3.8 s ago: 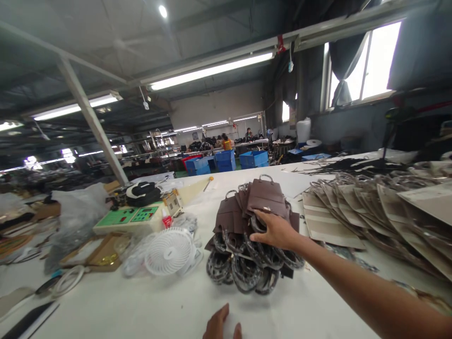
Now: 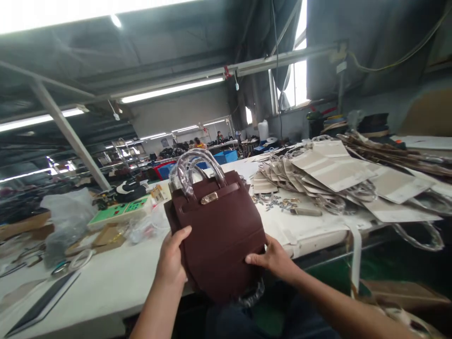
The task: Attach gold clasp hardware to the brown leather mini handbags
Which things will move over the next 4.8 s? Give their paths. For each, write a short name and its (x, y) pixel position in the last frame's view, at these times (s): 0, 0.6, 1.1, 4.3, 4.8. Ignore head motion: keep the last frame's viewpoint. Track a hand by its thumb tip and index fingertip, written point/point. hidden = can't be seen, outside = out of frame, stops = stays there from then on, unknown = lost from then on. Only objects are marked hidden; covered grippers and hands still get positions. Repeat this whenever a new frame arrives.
small bunch of brown leather handbag panels: (218, 235) (229, 266) (248, 242) (257, 257) (256, 250)
left hand: (191, 228)/(191, 216) (207, 247)/(210, 243) (225, 222)/(224, 219) (237, 236)/(233, 239) unknown

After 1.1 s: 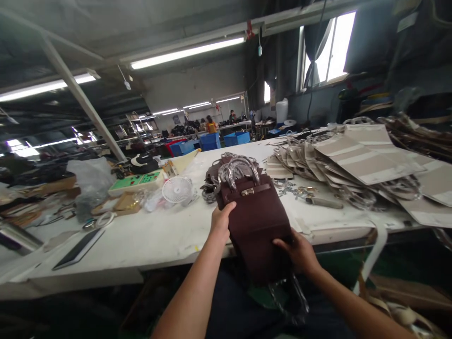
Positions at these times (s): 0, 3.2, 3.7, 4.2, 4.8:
small bunch of brown leather handbag panels: (256, 224) (262, 238) (262, 232) (262, 225) (262, 225)
large pile of brown handbag panels: (218, 175) (218, 175) (218, 175) (218, 175) (229, 174)
left hand: (236, 203)/(234, 199) (245, 217)/(240, 219) unknown
right hand: (275, 238)/(278, 229) (310, 189)/(317, 192) (294, 185)/(297, 186) (258, 186)/(258, 185) (250, 178)/(247, 177)

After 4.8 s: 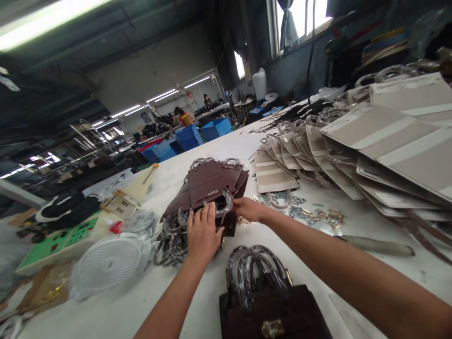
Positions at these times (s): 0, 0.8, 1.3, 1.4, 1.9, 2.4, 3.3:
left hand: (221, 226)/(215, 204) (218, 221)/(216, 209) (214, 217)/(211, 206) (212, 215)/(209, 204) (217, 217)/(215, 208) (217, 251)/(215, 234) (211, 332)/(212, 316)
right hand: (235, 214)/(230, 212) (232, 218)/(236, 204) (226, 220)/(226, 201) (225, 218)/(224, 197) (231, 220)/(230, 215) (243, 220)/(242, 204) (246, 232)/(244, 226)

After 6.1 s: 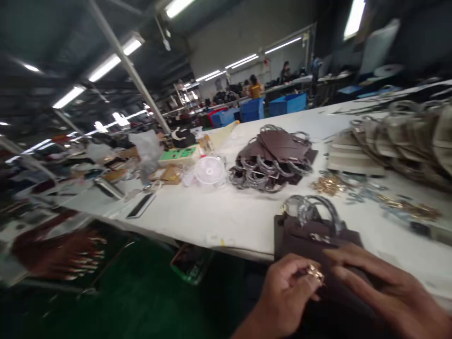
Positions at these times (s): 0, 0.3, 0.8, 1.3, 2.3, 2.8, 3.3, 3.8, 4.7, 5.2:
small bunch of brown leather handbag panels: (318, 256) (318, 256) (318, 256) (318, 256) (318, 256) (318, 256) (304, 244) (311, 254) (327, 265) (326, 262)
small gold clasp: (315, 274) (321, 287) (320, 282) (317, 280) (323, 285) (322, 258) (316, 235) (346, 256) (361, 237) (350, 237)
left hand: (324, 281)/(328, 276) (323, 280)/(334, 296) (328, 298)/(326, 278) (319, 287)/(322, 278) (325, 290)/(332, 282) (303, 264)/(297, 239) (288, 247)/(282, 219) (296, 238)/(292, 221) (330, 236)/(322, 229) (309, 219)/(317, 220)

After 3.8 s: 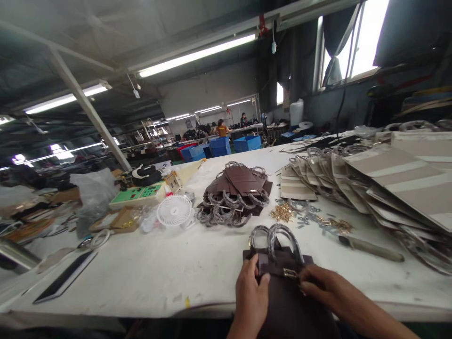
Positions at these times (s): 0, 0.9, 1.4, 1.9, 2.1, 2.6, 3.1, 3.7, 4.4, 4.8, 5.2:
small bunch of brown leather handbag panels: (282, 292) (298, 297) (293, 288) (287, 288) (286, 287) (286, 287) (284, 286) (286, 280) (291, 277) (289, 282) (289, 286)
small gold clasp: (302, 285) (303, 264) (302, 264) (293, 262) (288, 262) (289, 259) (287, 259) (295, 253) (291, 258) (288, 259) (287, 261)
left hand: (263, 277)/(259, 258) (287, 267)/(282, 261) (269, 253)/(278, 253) (264, 249)/(278, 253) (264, 250)/(278, 252) (262, 249)/(279, 254) (263, 250)/(278, 253) (260, 249)/(281, 256) (263, 250)/(283, 257) (263, 251)/(282, 257) (265, 252)/(280, 256)
right hand: (300, 281)/(305, 290) (307, 258)/(308, 273) (305, 268)/(299, 263) (295, 265)/(292, 262) (294, 265)/(288, 261) (295, 260)/(290, 257) (291, 260)/(283, 259) (296, 254)/(294, 254) (295, 259)/(289, 257) (293, 260)/(286, 259) (292, 261)/(284, 263)

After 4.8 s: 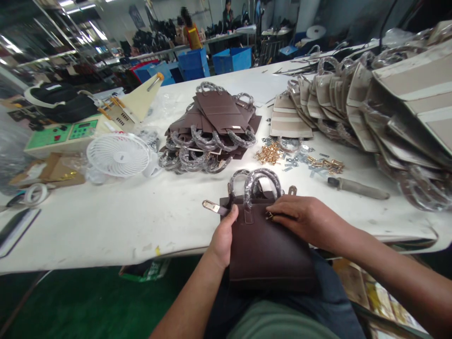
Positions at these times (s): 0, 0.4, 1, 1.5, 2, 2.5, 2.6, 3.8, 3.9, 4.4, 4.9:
small bunch of brown leather handbag panels: (268, 243) (267, 245) (269, 248) (270, 249) (269, 250) (266, 252) (266, 252) (264, 249) (264, 249) (262, 252) (265, 259)
small gold clasp: (269, 215) (267, 217) (269, 220) (271, 221) (270, 221) (267, 225) (267, 225) (267, 221) (267, 222) (264, 223) (264, 225)
left hand: (239, 206)/(260, 209) (240, 207)/(258, 208) (240, 206)/(259, 209) (243, 208)/(256, 207) (243, 211)/(255, 207) (243, 212)/(256, 210) (243, 212)/(256, 210) (240, 214)/(251, 209) (241, 214)/(252, 210) (241, 216)/(251, 209) (249, 225)/(253, 218)
right hand: (275, 216)/(266, 215) (274, 217)/(263, 218) (275, 221)/(266, 219) (277, 222)/(268, 222) (274, 224)/(266, 222) (271, 225)/(267, 227) (271, 224)/(267, 226) (270, 225)/(265, 223) (270, 225)/(265, 224) (267, 221)/(266, 221) (267, 227)/(264, 226)

